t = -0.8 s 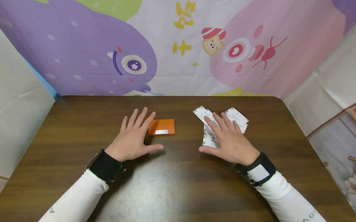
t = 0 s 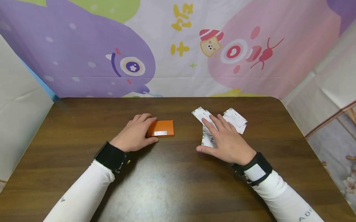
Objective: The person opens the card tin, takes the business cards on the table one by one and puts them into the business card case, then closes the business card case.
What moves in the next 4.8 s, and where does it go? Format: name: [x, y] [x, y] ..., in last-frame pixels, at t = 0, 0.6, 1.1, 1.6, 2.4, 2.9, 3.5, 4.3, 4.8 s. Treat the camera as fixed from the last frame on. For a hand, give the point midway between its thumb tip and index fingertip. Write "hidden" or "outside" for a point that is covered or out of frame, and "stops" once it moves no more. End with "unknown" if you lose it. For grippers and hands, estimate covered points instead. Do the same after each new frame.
orange business card case: [161, 128] [161, 128] [164, 132] [170, 137] [178, 149] [179, 149] [181, 151] [179, 153] [178, 154]
left hand: [156, 128] [157, 129] [160, 133] [164, 138] [171, 150] [171, 152] [172, 153] [171, 150] [168, 146]
right hand: [197, 132] [195, 132] [193, 134] [191, 137] [185, 146] [184, 147] [185, 148] [188, 149] [187, 146]

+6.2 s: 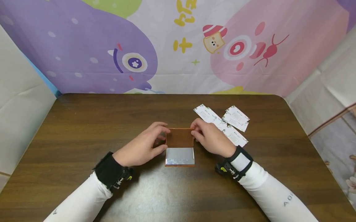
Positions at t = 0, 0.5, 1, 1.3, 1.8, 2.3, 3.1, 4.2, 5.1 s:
left hand: [167, 139] [169, 145] stops
right hand: [189, 130] [188, 129] [187, 129] [187, 130] [190, 130] [207, 120] [234, 115] [238, 118] [241, 110]

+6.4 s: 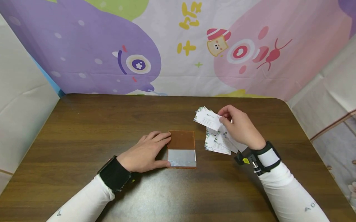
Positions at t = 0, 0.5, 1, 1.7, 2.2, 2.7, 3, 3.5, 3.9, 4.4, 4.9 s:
white floral business card: [208, 119] [197, 126] [188, 134] [183, 143] [182, 148] [181, 151] [181, 153] [181, 155] stops
right hand: [217, 117] [205, 122] [195, 129] [189, 135] [188, 139] [188, 142] [188, 145] [188, 148] [188, 150] [188, 150] [198, 140]

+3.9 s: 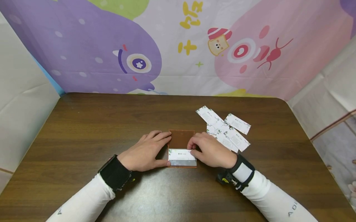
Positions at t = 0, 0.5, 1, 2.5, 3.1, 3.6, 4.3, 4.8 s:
white floral business card: [236, 139] [236, 139] [236, 139] [236, 139] [236, 138] [234, 138] [227, 132] [216, 130]
right hand: [188, 149] [188, 149] [198, 140] [236, 142] [236, 142] [239, 134] [232, 128] [223, 126]

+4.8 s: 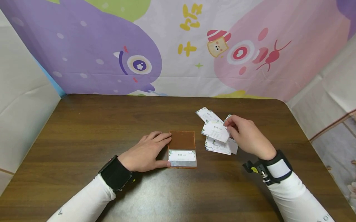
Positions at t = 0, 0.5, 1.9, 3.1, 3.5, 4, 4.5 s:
white floral business card: [216, 131] [203, 133] [182, 148] [182, 156] stops
right hand: [222, 126] [210, 127] [188, 138] [188, 148] [188, 148] [194, 143] [207, 140]

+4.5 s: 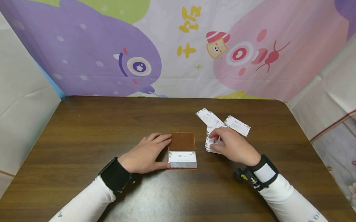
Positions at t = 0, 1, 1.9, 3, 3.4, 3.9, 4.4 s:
white floral business card: [229, 145] [226, 145] [228, 144] [222, 137] [214, 135] [206, 134] [195, 137]
right hand: [207, 141] [227, 145] [230, 143] [228, 133] [222, 131] [214, 130] [204, 132]

